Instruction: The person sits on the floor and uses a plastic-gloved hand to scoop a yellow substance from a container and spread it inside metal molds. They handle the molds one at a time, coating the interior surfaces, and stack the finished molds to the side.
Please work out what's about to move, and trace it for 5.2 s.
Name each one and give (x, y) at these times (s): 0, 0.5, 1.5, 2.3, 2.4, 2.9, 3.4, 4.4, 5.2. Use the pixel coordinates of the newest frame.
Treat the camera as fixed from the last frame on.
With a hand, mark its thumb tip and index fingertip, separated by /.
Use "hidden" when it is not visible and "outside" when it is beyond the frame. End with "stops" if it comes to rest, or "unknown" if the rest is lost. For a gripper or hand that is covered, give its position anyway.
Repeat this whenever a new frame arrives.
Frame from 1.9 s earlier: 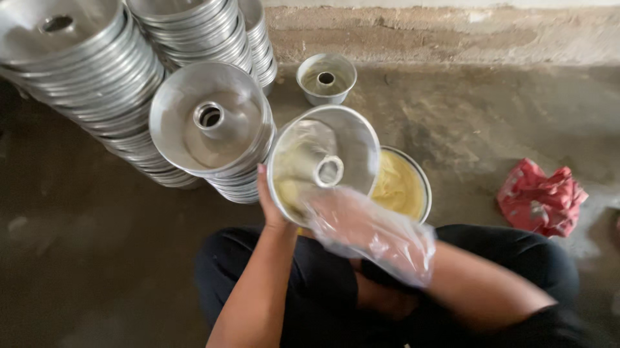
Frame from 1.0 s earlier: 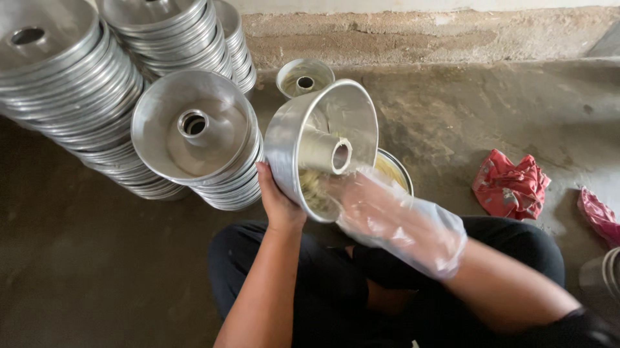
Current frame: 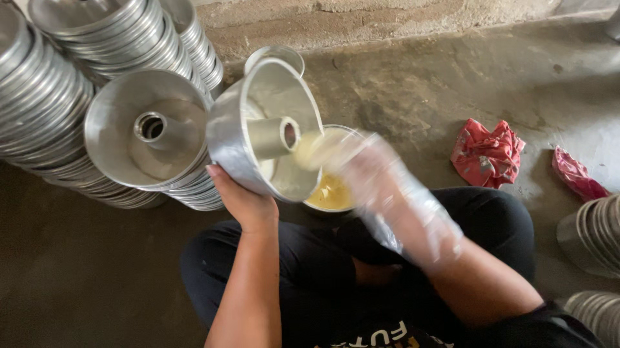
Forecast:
aluminum tube cake mold: (265, 132) (249, 132) (323, 156) (298, 158) (304, 164) (300, 166) (292, 160) (277, 151) (287, 152)
yellow grease-soaked wad: (312, 151) (364, 133) hidden (272, 173) (276, 172) (298, 168) (301, 126) hidden (309, 178)
left hand: (207, 169)/(224, 143) (192, 169)/(211, 140) (303, 182)/(307, 166) (238, 171)/(263, 149) (256, 172)/(278, 159) (251, 169)/(277, 156) (231, 171)/(259, 151) (241, 177)/(256, 158) (233, 180)/(259, 160)
right hand: (349, 157)/(331, 151) (361, 134)/(359, 132) (340, 174)/(324, 175) (293, 190)/(288, 176) (285, 189)/(280, 176) (290, 208)/(282, 199) (311, 137)/(305, 130) (288, 193)/(283, 186) (316, 176)/(312, 174)

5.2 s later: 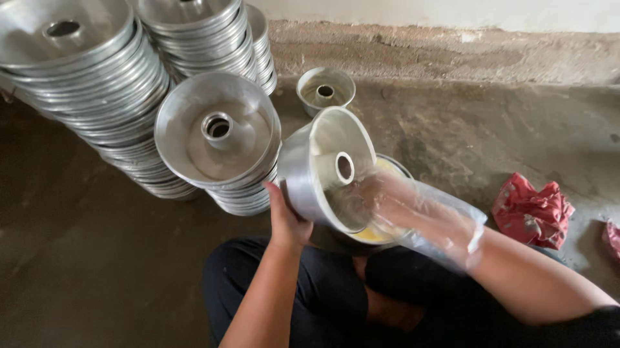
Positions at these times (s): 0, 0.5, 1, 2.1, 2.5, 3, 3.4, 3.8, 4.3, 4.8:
aluminum tube cake mold: (327, 171) (332, 180) (323, 177) (309, 170) (313, 164) (319, 172) (346, 178) (350, 174) (339, 178) (345, 188)
yellow grease-soaked wad: (345, 201) (343, 149) (315, 173) (396, 156) (420, 150) (298, 201) hidden hidden hidden (360, 163)
left hand: (271, 188)/(298, 174) (271, 178)/(301, 164) (261, 175)/(290, 157) (242, 174)/(267, 151) (245, 176)/(273, 153) (253, 175)/(283, 155) (275, 179)/(313, 166) (278, 180)/(315, 168) (282, 178)/(306, 165) (282, 178)/(317, 168)
right hand: (353, 200)/(348, 197) (357, 176)/(348, 177) (377, 177)/(357, 186) (361, 219)/(359, 216) (442, 150)/(425, 144) (315, 223)/(308, 216) (319, 229)/(312, 217) (346, 214)/(336, 202) (370, 184)/(356, 167) (362, 206)/(354, 188)

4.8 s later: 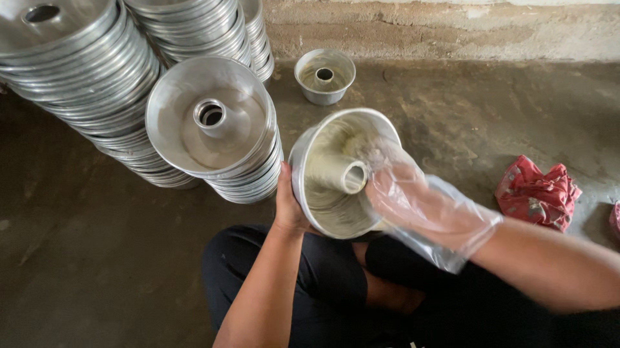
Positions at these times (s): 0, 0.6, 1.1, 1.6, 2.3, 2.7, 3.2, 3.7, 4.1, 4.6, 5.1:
aluminum tube cake mold: (345, 173) (358, 177) (346, 74) (319, 67) (323, 65) (327, 58) stops
aluminum tube cake mold: (209, 116) (209, 116) (209, 116) (209, 116) (209, 116) (209, 116) (210, 113) (212, 114) (271, 90) (355, 172) (350, 169)
yellow grease-soaked wad: (360, 148) hidden hidden (371, 95) (371, 102) (348, 90) (298, 111) (339, 121) (426, 100) hidden hidden
left hand: (281, 164)/(316, 154) (349, 187)/(346, 171) (359, 125)/(336, 95) (335, 90)/(321, 67) (349, 77)/(335, 42) (332, 134)/(325, 102) (172, 142)/(151, 139) (159, 139)/(145, 136) (239, 139)/(208, 126) (333, 171)/(337, 160) (334, 175)/(342, 167)
right hand: (363, 191)/(355, 173) (366, 174)/(355, 160) (377, 87)/(366, 85) (379, 78)/(372, 82) (378, 91)/(371, 92) (372, 87)/(354, 76) (320, 118)/(311, 100) (372, 134)/(352, 111) (485, 136)/(448, 106) (364, 166)/(352, 156) (350, 168)/(339, 163)

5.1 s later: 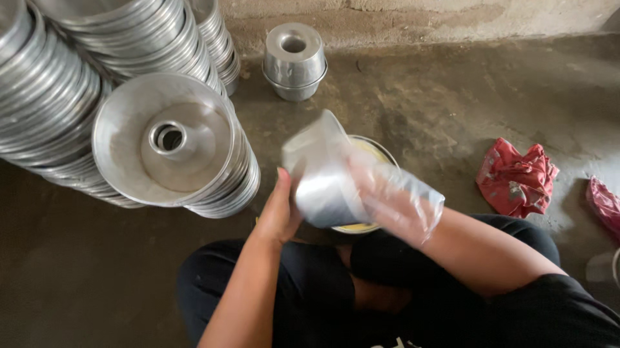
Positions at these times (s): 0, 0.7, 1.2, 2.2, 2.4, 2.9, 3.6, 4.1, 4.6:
aluminum tube cake mold: (325, 171) (288, 140) (283, 149) (290, 170) (308, 165) (288, 165) (293, 169) (305, 158) (304, 175)
yellow grease-soaked wad: hidden (336, 210) (373, 154) (276, 203) (318, 191) (280, 201) (293, 204) (310, 147) (330, 144)
left hand: (308, 179)/(317, 169) (272, 181)/(271, 152) (231, 178)/(251, 152) (230, 186)/(261, 164) (240, 179)/(267, 156) (235, 184)/(255, 163) (234, 182)/(256, 160) (277, 193)/(285, 167) (254, 181)/(279, 165)
right hand: (325, 170)/(313, 165) (334, 212)/(333, 210) (392, 147)/(382, 146) (309, 221)/(301, 213) (333, 201)/(327, 193) (303, 229)/(295, 222) (313, 213)/(312, 210) (317, 192)/(310, 190) (343, 176)/(340, 168)

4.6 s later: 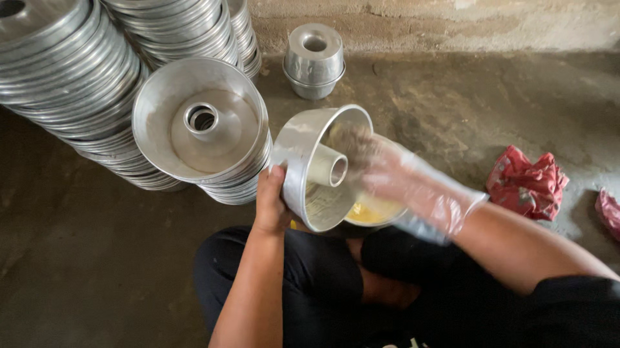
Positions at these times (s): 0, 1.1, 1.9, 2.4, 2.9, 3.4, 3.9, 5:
aluminum tube cake mold: (322, 168) (320, 154) (319, 166) (307, 160) (304, 156) (310, 150) (314, 157) (322, 142)
yellow grease-soaked wad: (347, 141) (325, 192) (334, 134) (393, 131) (389, 145) (385, 157) (310, 192) hidden
left hand: (274, 170)/(297, 157) (250, 168)/(288, 150) (270, 163)/(289, 151) (242, 168)/(271, 146) (234, 168)/(263, 142) (241, 165)/(270, 141) (247, 170)/(277, 148) (302, 169)/(309, 159)
right hand: (357, 173)/(354, 165) (334, 192)/(325, 185) (350, 186)/(349, 180) (413, 137)/(396, 128) (361, 194)/(356, 191) (412, 146)/(399, 141) (334, 213)/(338, 208) (352, 188)/(346, 178)

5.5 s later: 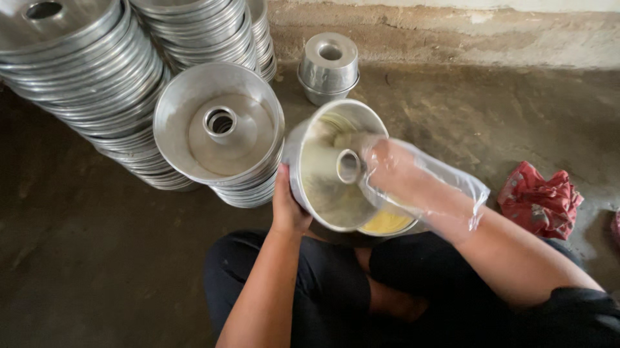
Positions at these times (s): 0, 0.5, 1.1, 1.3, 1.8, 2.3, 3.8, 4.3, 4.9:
aluminum tube cake mold: (337, 165) (326, 167) (328, 164) (338, 149) (347, 176) (341, 175) (334, 162) (345, 166) (344, 184)
yellow grease-soaked wad: (349, 143) (360, 160) (339, 197) (375, 166) (362, 141) hidden (351, 126) (355, 139) (360, 156)
left hand: (280, 168)/(306, 158) (266, 178)/(294, 158) (290, 184)/(301, 161) (335, 208)/(326, 165) (291, 165)/(314, 160) (314, 188)/(323, 177) (295, 187)/(310, 163) (298, 186)/(324, 169) (293, 169)/(318, 162)
right hand: (366, 168)/(361, 166) (354, 184)/(355, 185) (349, 203)/(345, 196) (364, 182)/(359, 177) (368, 166)/(361, 166) (339, 216)/(335, 217) (363, 132)/(361, 125) (335, 208)/(328, 203) (372, 183)/(372, 177)

